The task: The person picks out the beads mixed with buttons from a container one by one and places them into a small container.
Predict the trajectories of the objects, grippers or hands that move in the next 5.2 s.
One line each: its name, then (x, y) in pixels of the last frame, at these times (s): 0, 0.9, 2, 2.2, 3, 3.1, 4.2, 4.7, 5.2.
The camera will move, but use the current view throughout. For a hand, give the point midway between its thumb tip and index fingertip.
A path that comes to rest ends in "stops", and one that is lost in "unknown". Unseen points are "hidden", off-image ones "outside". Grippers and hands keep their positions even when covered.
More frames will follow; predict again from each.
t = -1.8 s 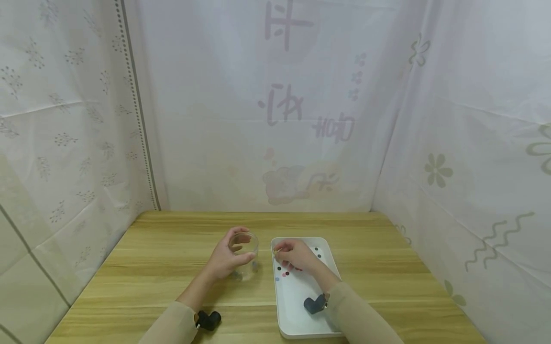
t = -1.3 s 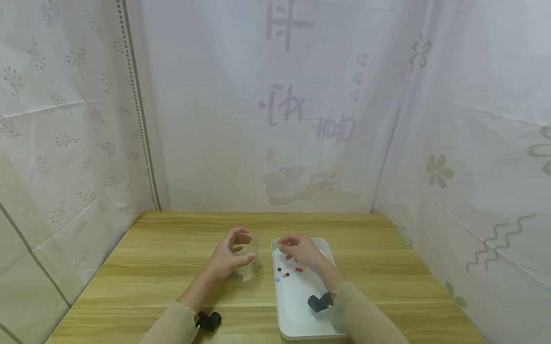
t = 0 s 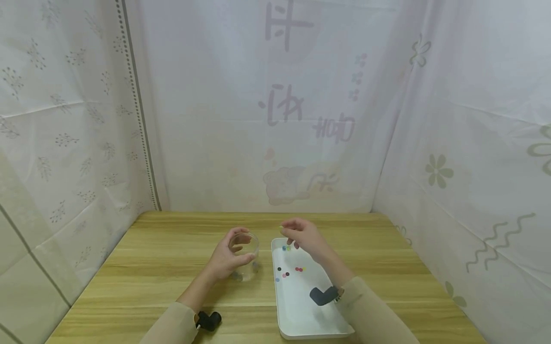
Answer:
yellow bead: (281, 228) (263, 220) (245, 230) (244, 231) hidden hidden hidden hidden hidden
right hand: (291, 230) (272, 222) (253, 232) (254, 233) (258, 228) (259, 227) (282, 224) (294, 228) (298, 237)

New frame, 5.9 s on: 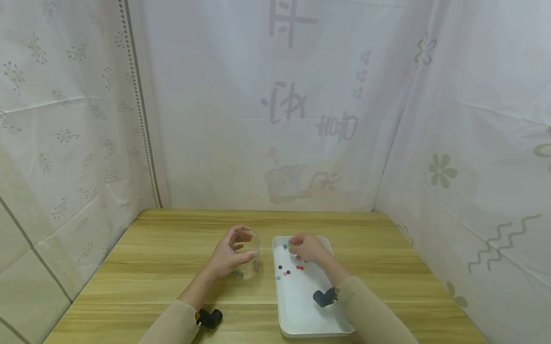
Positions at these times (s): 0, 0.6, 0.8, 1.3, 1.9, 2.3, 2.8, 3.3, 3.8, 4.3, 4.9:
blue bead: (285, 247) (281, 247) (279, 247) (279, 246) (276, 251) (275, 252) (275, 253) (275, 254) (278, 250) (280, 243) (282, 238)
right hand: (299, 248) (291, 250) (288, 250) (295, 249) (289, 255) (288, 256) (286, 256) (286, 257) (288, 254) (291, 247) (292, 241)

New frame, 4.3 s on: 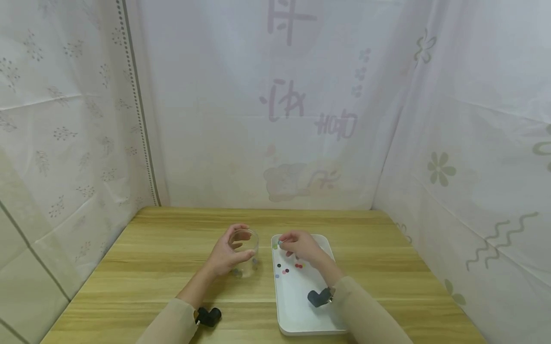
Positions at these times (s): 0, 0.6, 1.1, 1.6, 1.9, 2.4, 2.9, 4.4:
blue bead: (279, 242) (281, 236) (281, 232) (275, 227) (270, 225) (257, 220) (248, 224) hidden
right hand: (290, 246) (291, 239) (290, 235) (284, 231) (279, 229) (266, 224) (257, 227) (282, 230)

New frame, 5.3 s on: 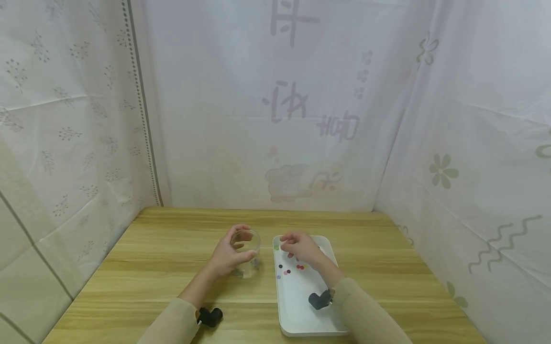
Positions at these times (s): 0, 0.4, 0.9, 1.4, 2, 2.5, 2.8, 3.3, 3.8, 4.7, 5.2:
light green bead: (276, 247) (276, 247) (276, 247) (276, 249) (275, 250) (275, 252) (276, 253) (279, 245) (284, 235) (285, 230) (280, 223)
right hand: (290, 245) (288, 250) (288, 251) (288, 253) (286, 255) (286, 256) (287, 254) (289, 247) (293, 238) (295, 232) (289, 226)

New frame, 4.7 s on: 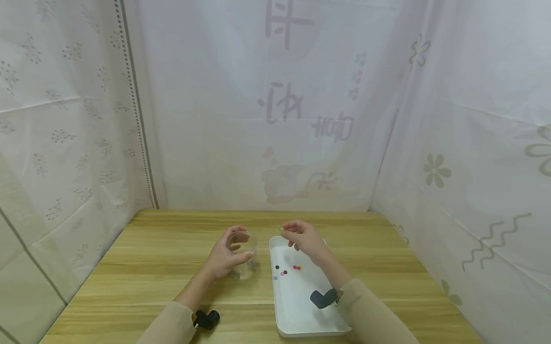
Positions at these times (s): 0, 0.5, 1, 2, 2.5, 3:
light green bead: (282, 230) (276, 223) (263, 218) (248, 228) (245, 230) hidden
right hand: (291, 232) (286, 226) (272, 220) (257, 230) (255, 232) unknown

